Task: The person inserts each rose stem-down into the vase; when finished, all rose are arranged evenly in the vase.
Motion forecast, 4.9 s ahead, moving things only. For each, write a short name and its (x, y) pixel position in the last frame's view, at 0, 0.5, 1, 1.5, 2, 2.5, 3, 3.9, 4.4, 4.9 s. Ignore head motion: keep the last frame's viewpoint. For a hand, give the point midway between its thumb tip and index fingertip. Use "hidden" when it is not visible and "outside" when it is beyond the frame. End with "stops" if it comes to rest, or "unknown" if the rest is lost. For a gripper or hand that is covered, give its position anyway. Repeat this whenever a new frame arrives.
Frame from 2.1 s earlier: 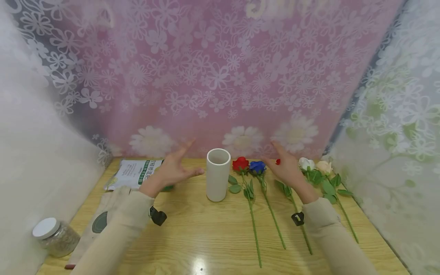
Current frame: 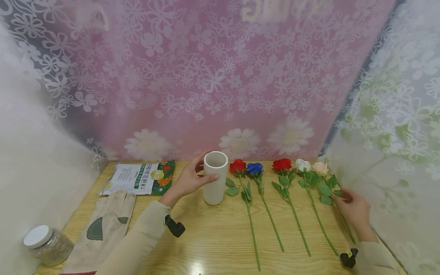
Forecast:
peach rose: (333, 192) (331, 192) (332, 192) (337, 194) (333, 180) (310, 163) (289, 150) (258, 136) (249, 133) (244, 133)
right hand: (340, 192) (339, 196) (338, 199) (343, 199) (336, 182) (314, 166) (293, 153) (261, 136) (249, 133) (241, 136)

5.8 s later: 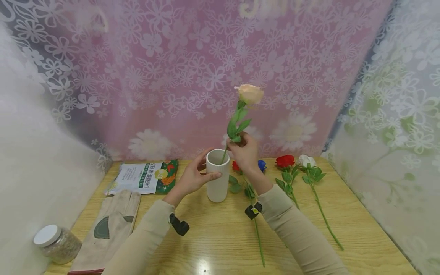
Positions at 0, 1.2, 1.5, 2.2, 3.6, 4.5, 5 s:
peach rose: (234, 128) (223, 147) stops
right hand: (233, 137) (250, 141) (265, 142) (299, 153) (323, 183) (321, 189) (321, 188)

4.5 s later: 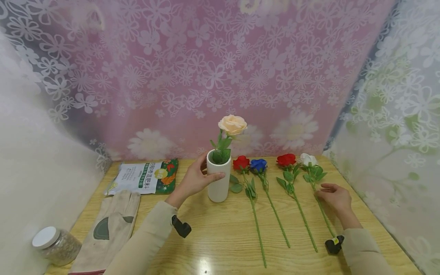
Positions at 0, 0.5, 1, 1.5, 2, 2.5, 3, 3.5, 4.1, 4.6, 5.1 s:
white rose: (316, 192) (318, 191) (314, 176) (305, 164) (296, 156) (285, 148) (281, 138) (282, 128) (264, 129) (249, 131) (239, 135)
right hand: (323, 188) (323, 187) (315, 172) (309, 162) (300, 152) (291, 142) (290, 132) (285, 127) (262, 132) (245, 139) (236, 147)

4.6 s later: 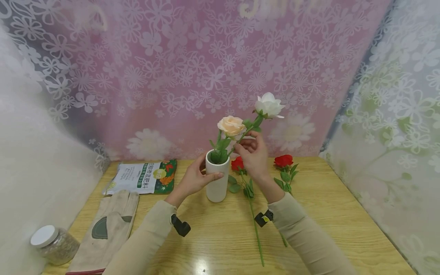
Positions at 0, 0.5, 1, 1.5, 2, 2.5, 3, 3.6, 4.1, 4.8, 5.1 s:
white rose: (247, 131) (238, 135) (234, 141) stops
red rose: (287, 185) (287, 185) (287, 185) (287, 185) (287, 185) (287, 185) (287, 185) (287, 185) (295, 191) (300, 192) (299, 190)
right hand: (243, 140) (235, 147) (230, 150) (237, 149) (265, 150) (288, 157) (301, 168) (298, 181) (295, 189) stops

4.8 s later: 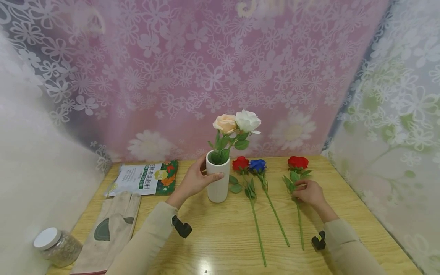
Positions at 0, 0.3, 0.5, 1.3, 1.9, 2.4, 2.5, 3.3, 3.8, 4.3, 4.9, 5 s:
red rose: (297, 193) (295, 192) (292, 188) (287, 167) (287, 144) (290, 132) (291, 130) (279, 123) (257, 130) (251, 132) (244, 131) (243, 131)
right hand: (298, 189) (297, 187) (296, 183) (293, 163) (294, 143) (294, 132) (294, 130) (275, 123) (253, 131) (244, 139) (239, 140) (238, 140)

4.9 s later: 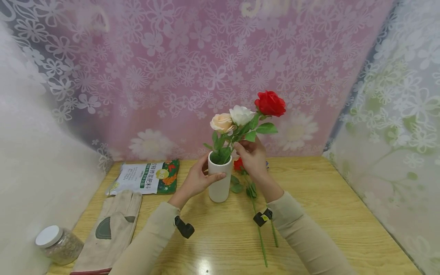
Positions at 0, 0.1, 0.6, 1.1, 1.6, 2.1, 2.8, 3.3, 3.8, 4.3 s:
red rose: (247, 131) (247, 131) (242, 136) (240, 137) (243, 135) (239, 138) (239, 136) (235, 138) (237, 142) (237, 142)
right hand: (241, 140) (241, 140) (234, 147) (233, 149) (236, 145) (233, 152) (238, 143) (232, 146) (242, 150) (262, 163)

